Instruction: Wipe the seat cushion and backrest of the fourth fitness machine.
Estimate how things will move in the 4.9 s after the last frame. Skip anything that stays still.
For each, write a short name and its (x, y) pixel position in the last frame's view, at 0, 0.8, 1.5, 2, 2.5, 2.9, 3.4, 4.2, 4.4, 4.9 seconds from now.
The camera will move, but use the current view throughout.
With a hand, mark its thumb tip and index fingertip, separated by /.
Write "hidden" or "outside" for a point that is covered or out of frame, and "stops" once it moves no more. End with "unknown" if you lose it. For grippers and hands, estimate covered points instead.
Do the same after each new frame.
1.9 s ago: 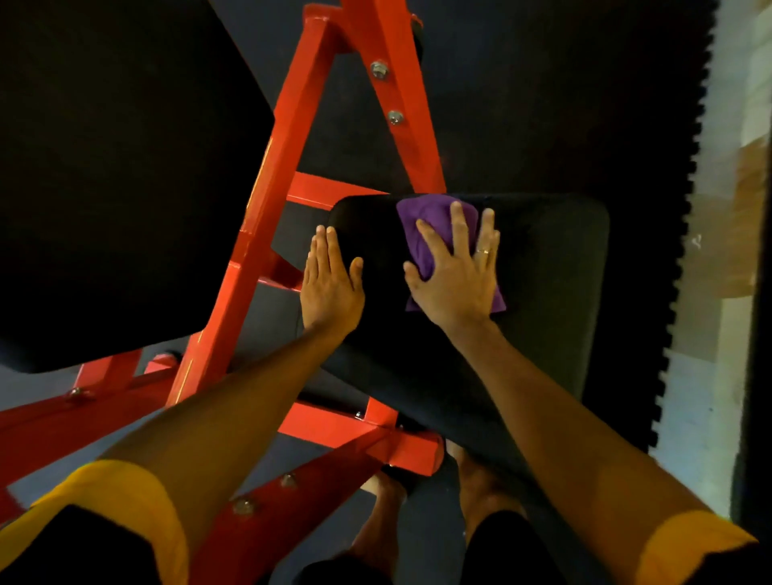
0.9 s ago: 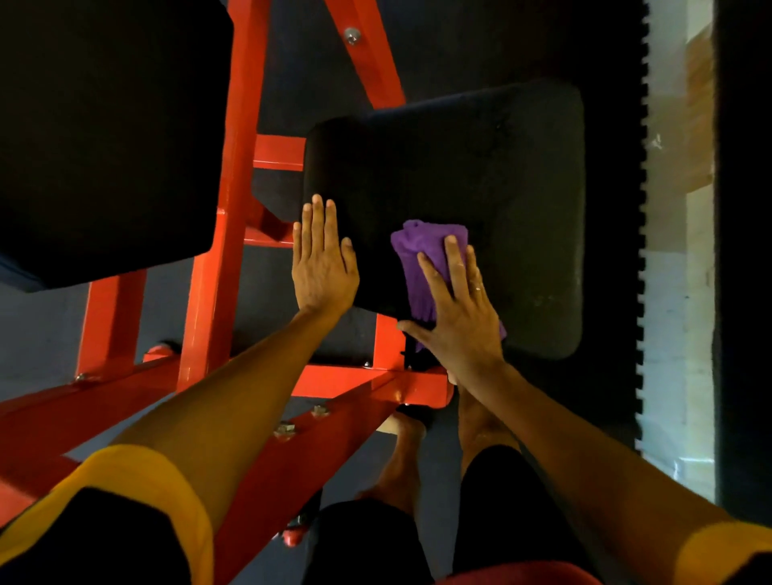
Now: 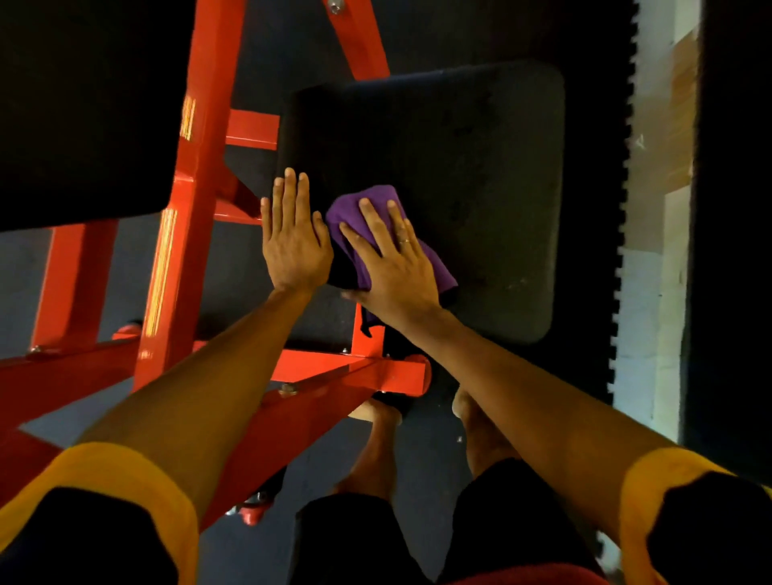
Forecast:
purple cleaning cloth: (381, 236) (482, 238) (509, 304) (509, 305) (559, 239) (558, 279) (566, 181) (521, 219) (473, 181) (479, 181)
left hand: (310, 214)/(294, 180) (365, 245)/(336, 222) (387, 257)/(354, 236) (430, 267)/(403, 239) (465, 257)/(440, 225) (467, 227)/(431, 206) (461, 231)/(426, 210) stops
right hand: (354, 292)/(356, 223) (472, 264)/(473, 221) (509, 360)/(501, 304) (504, 351)/(493, 307) (529, 252)/(566, 214) (534, 288)/(568, 258) (534, 219)/(544, 182) (508, 252)/(488, 216) (470, 221)/(440, 185) (485, 225)/(448, 198)

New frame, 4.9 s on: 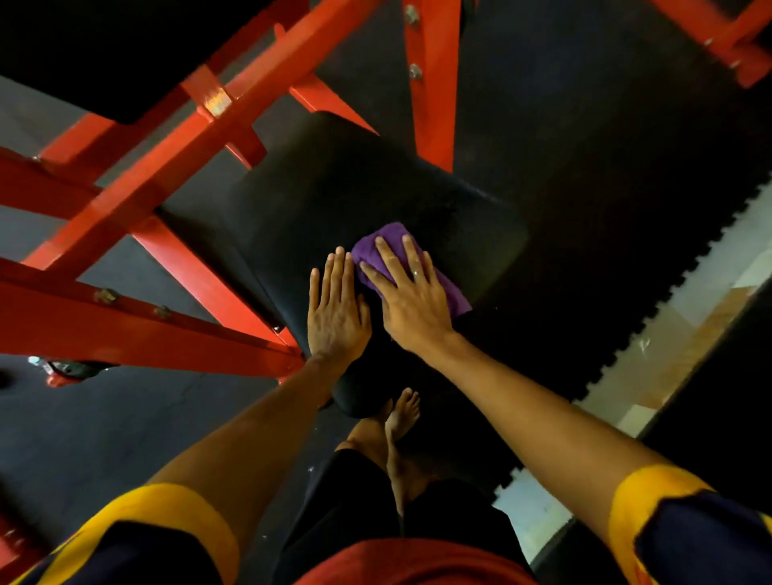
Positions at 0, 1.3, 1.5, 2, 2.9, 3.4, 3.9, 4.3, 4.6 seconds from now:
purple cleaning cloth: (401, 265) (417, 158) (394, 143) (399, 141) (452, 177) (465, 219) (467, 261) (525, 249) (531, 260)
left hand: (357, 294)/(343, 258) (388, 208)/(372, 181) (391, 199)/(374, 173) (391, 201)/(373, 175) (393, 199)/(374, 175) (397, 202)/(375, 177) (421, 258)/(411, 227) (428, 260)/(429, 221) (461, 247)/(471, 213)
right hand: (384, 301)/(368, 261) (398, 173)/(395, 146) (389, 144)/(392, 136) (375, 145)/(380, 134) (442, 199)/(444, 168) (451, 258)/(452, 215) (446, 297)/(472, 258) (483, 259)/(531, 249) (504, 255)/(536, 252)

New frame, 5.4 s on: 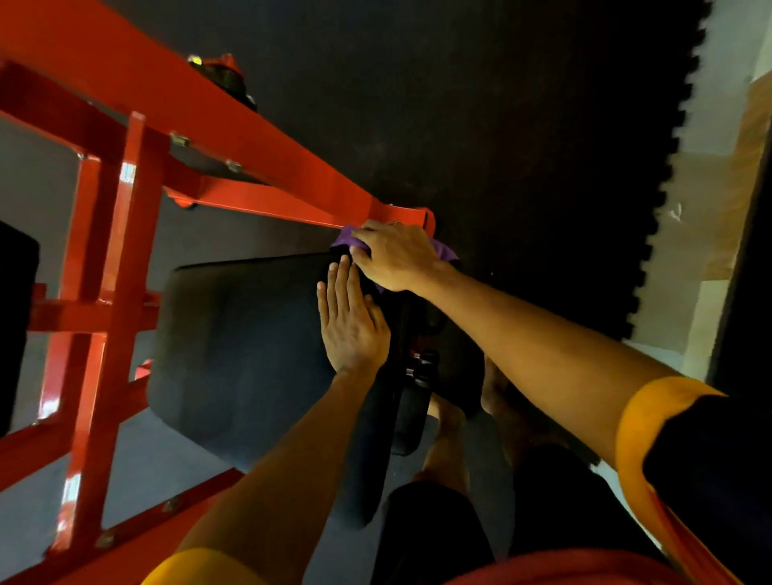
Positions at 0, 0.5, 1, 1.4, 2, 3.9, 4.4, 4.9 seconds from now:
purple cleaning cloth: (380, 245) (424, 270) (426, 279) (412, 397) (409, 495) hidden hidden (406, 407)
left hand: (362, 296)/(346, 265) (361, 295)/(348, 264) (356, 296)/(350, 270) (358, 379)/(359, 353) (383, 522)/(382, 487) unknown
right hand: (352, 247)/(356, 239) (412, 267)/(419, 255) (407, 293)/(423, 272) (386, 423)/(408, 380) (386, 523)/(414, 475) unknown

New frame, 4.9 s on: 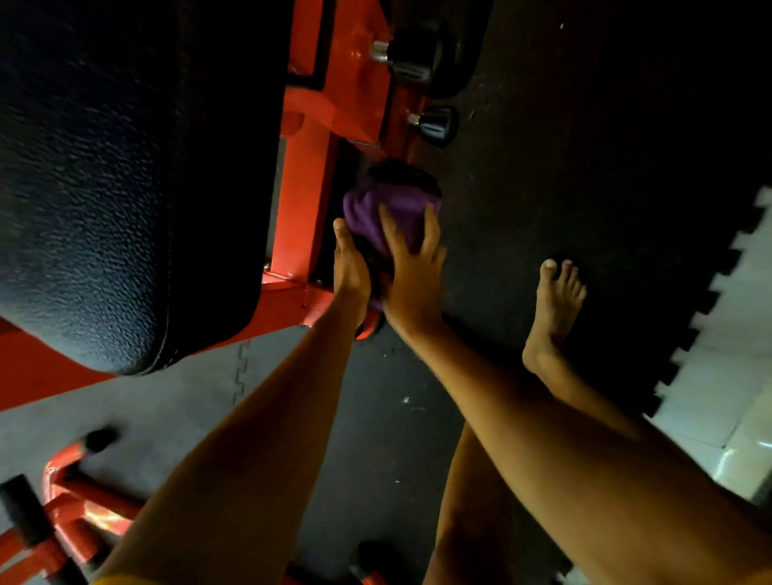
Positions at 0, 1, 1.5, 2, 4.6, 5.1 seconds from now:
purple cleaning cloth: (392, 220) (398, 220) (402, 283) (400, 281) (399, 296) (407, 225)
left hand: (337, 216)/(359, 224) (354, 239)/(353, 253) (330, 209)/(347, 229) (347, 228)/(341, 240) (329, 230)/(341, 242) (368, 243)/(364, 246)
right hand: (371, 273)/(383, 223) (394, 235)/(405, 198) (386, 301)/(391, 262) (374, 314)/(392, 264) (376, 319)/(378, 273) (392, 238)/(404, 199)

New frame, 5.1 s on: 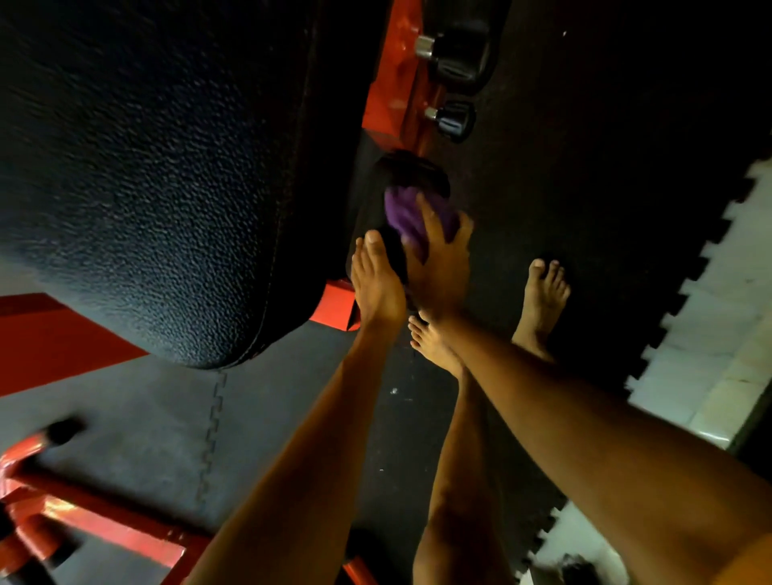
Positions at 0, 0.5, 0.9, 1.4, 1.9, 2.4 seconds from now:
purple cleaning cloth: (419, 220) (420, 195) (407, 288) (526, 211) (626, 43) outside
left hand: (379, 236)/(370, 238) (370, 226)/(356, 225) (372, 232)/(362, 229) (513, 170)/(495, 185) outside/(611, 34) outside
right hand: (404, 232)/(417, 194) (419, 206)/(440, 168) (388, 304)/(408, 258) (513, 226)/(529, 180) (602, 70)/(631, 17) outside

